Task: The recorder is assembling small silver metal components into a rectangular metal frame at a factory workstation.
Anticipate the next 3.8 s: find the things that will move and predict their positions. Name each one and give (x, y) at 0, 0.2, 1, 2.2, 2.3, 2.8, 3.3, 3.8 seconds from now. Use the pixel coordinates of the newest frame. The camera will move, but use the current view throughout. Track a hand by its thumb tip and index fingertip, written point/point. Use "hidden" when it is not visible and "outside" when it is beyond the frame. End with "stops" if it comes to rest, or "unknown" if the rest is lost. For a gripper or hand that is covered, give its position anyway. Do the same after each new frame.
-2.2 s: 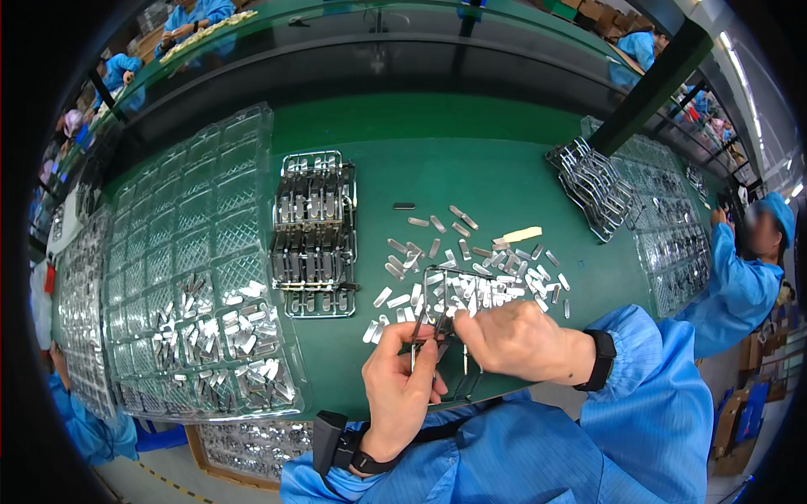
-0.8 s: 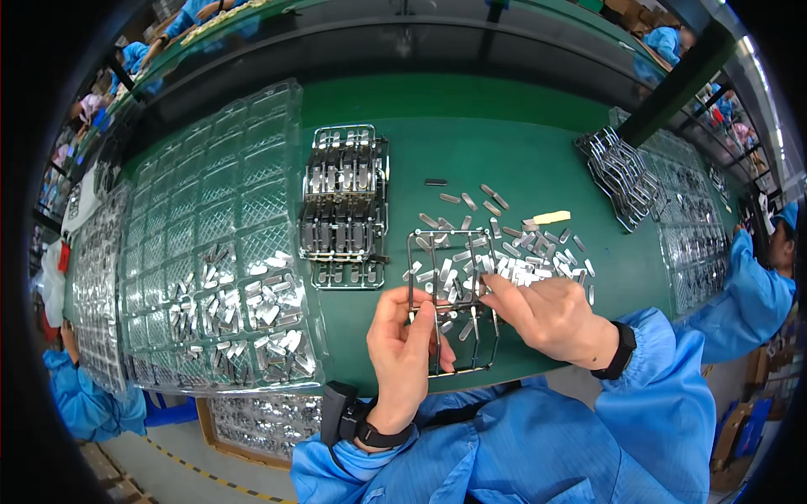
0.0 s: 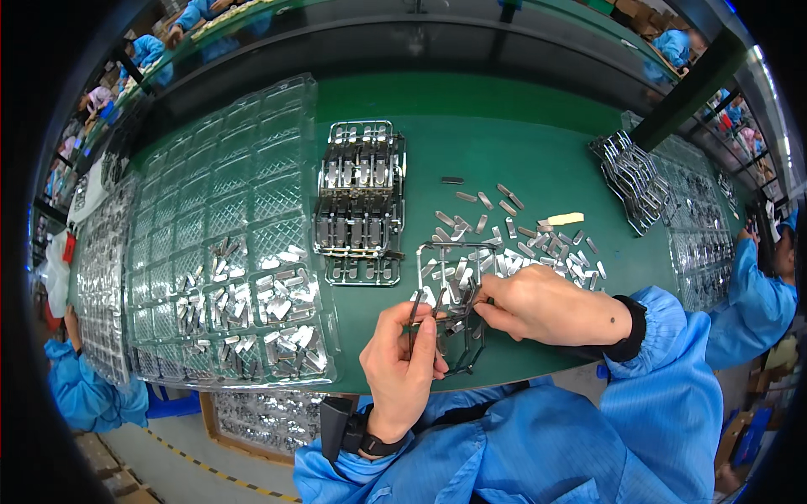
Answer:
rectangular metal wire frame: (451, 309) (436, 301) (443, 295) (646, 184) stops
metal wire frame with silver tabs: (359, 198) (359, 198) (359, 198) (359, 198) (359, 198) (351, 203) (409, 239) (509, 294)
left hand: (431, 321)/(423, 310) (415, 313)/(408, 302) (416, 303)/(412, 292) (468, 315)/(463, 294) (456, 317)/(447, 294) (411, 326)/(402, 302) (354, 314)/(396, 293) (479, 301)/(482, 294)
right hand: (484, 311)/(494, 305) (473, 302)/(482, 287) (474, 279)/(482, 266) (642, 145)/(643, 140) (568, 155)/(565, 151) (394, 207)/(409, 222) (469, 249)/(476, 271) (540, 330)/(542, 301)

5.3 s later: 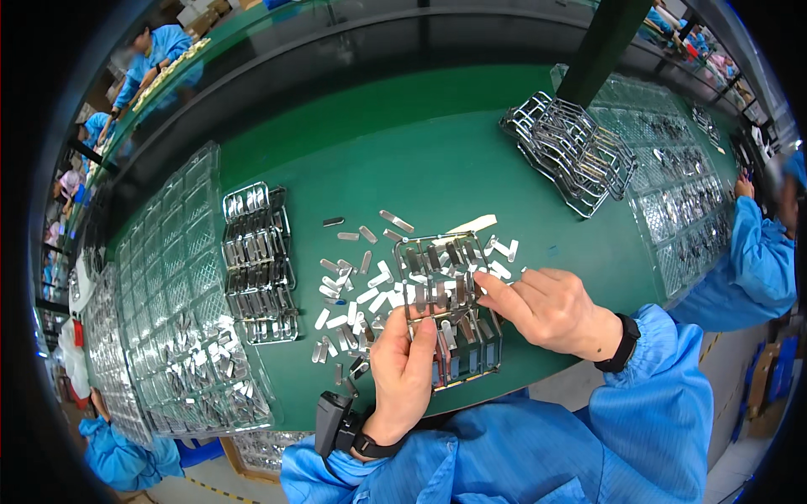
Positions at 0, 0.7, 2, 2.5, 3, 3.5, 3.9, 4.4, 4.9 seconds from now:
metal wire frame with silver tabs: (449, 310) (466, 312) (509, 285) (508, 288) (504, 288) (517, 289) (514, 291) (522, 295) (531, 302)
left hand: (422, 319)/(433, 312) (442, 323)/(441, 314) (499, 302)/(492, 291) (493, 299)/(489, 293) (485, 295)/(485, 292) (500, 299)/(494, 291) (493, 300)/(491, 293) (502, 309)/(500, 299) (512, 318)/(507, 308)
right hand: (495, 297)/(485, 273) (504, 304)/(502, 296) (550, 285)/(539, 267) (541, 277)/(541, 271) (531, 289)/(525, 257) (525, 292)/(527, 288) (535, 267)/(532, 246) (545, 263)/(535, 241) (553, 250)/(556, 271)

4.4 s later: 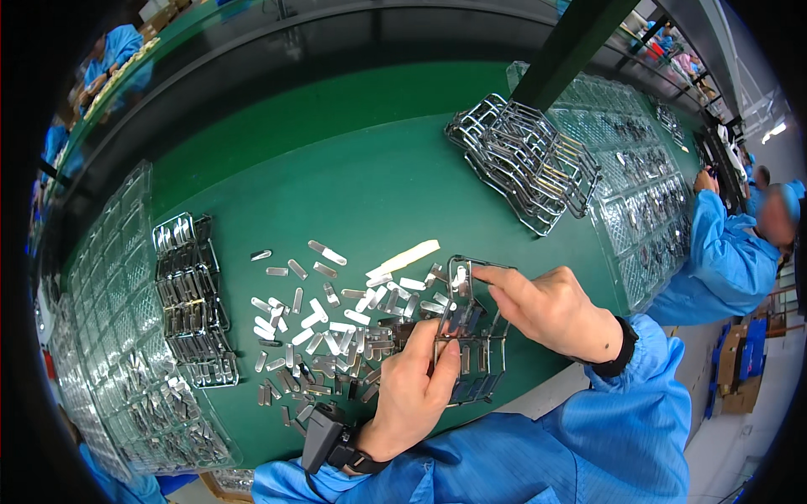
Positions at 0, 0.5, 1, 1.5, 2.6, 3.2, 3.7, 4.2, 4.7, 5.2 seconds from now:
right hand: (499, 292)/(487, 270) (508, 278)/(511, 299) (509, 279)/(503, 298) (510, 276)/(505, 274) (510, 261)/(496, 270) (508, 264)/(492, 274) (492, 281)/(478, 280) (493, 276)/(471, 285) (489, 277)/(466, 273) (472, 303)/(471, 274)

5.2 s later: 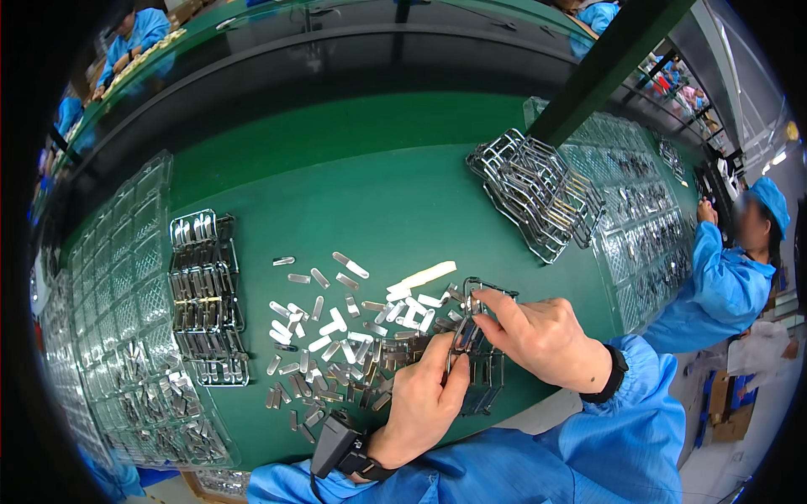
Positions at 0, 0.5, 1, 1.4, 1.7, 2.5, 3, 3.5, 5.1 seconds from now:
metal wire frame with silver tabs: (478, 345) (478, 345) (475, 344) (471, 341) (476, 340) (475, 339) (476, 341) (454, 332) (465, 367)
left hand: (465, 357)/(461, 341) (465, 358)/(459, 339) (454, 352)/(448, 338) (455, 353)/(450, 340) (461, 359)/(454, 338) (458, 358)/(451, 336) (459, 356)/(451, 336) (430, 340)/(426, 326) (440, 385)/(436, 365)
right hand: (484, 321)/(487, 294) (499, 303)/(502, 292) (520, 258)/(509, 267) (500, 294)/(519, 295) (502, 307)/(518, 310) (510, 291)/(516, 330) (523, 313)/(534, 309) (527, 288)/(538, 288) (513, 328)/(519, 312)

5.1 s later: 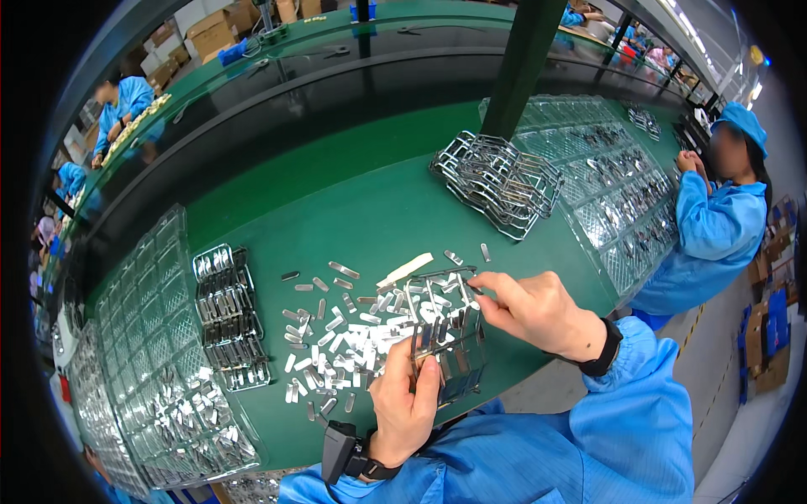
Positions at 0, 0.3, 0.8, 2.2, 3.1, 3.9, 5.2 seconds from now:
metal wire frame with silver tabs: (446, 338) (449, 339) (445, 327) (424, 315) (431, 326) (387, 349) (424, 352)
left hand: (428, 357)/(422, 341) (428, 361)/(424, 340) (431, 358)/(421, 335) (422, 344)/(409, 331) (422, 355)/(393, 334) (366, 367)/(351, 346) (414, 368)/(400, 365)
right hand: (484, 298)/(483, 281) (491, 303)/(485, 286) (477, 284)/(474, 291) (431, 324)/(440, 326) (446, 350)/(460, 351) (505, 288)/(509, 294) (432, 365)/(410, 338)

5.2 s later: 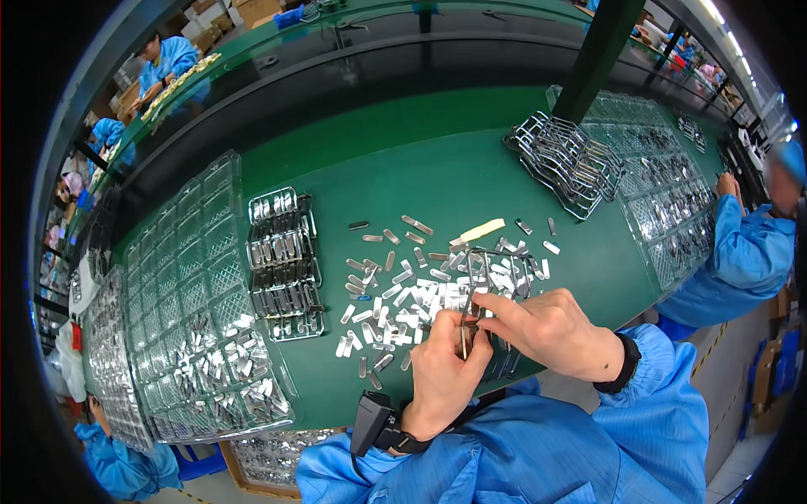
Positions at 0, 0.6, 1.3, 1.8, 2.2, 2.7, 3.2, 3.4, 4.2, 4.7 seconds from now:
metal wire frame with silver tabs: (496, 312) (518, 305) (548, 291) (547, 291) (540, 282) (506, 271) (507, 273) (502, 272) (488, 263) (485, 276)
left hand: (481, 329)/(468, 324) (505, 318)/(493, 314) (528, 288)/(525, 289) (529, 289)/(527, 292) (519, 286)/(519, 278) (500, 280)/(491, 267) (509, 287)/(496, 273) (508, 290)/(494, 275) (494, 283)/(479, 273) (495, 280)/(484, 274)
right hand: (503, 326)/(487, 295) (510, 308)/(519, 299) (541, 280)/(549, 274) (562, 266)/(568, 260) (555, 262)/(565, 258) (540, 308)/(540, 284) (552, 296)/(548, 279) (547, 290)/(553, 289) (559, 244)/(563, 239) (550, 287)/(553, 274)

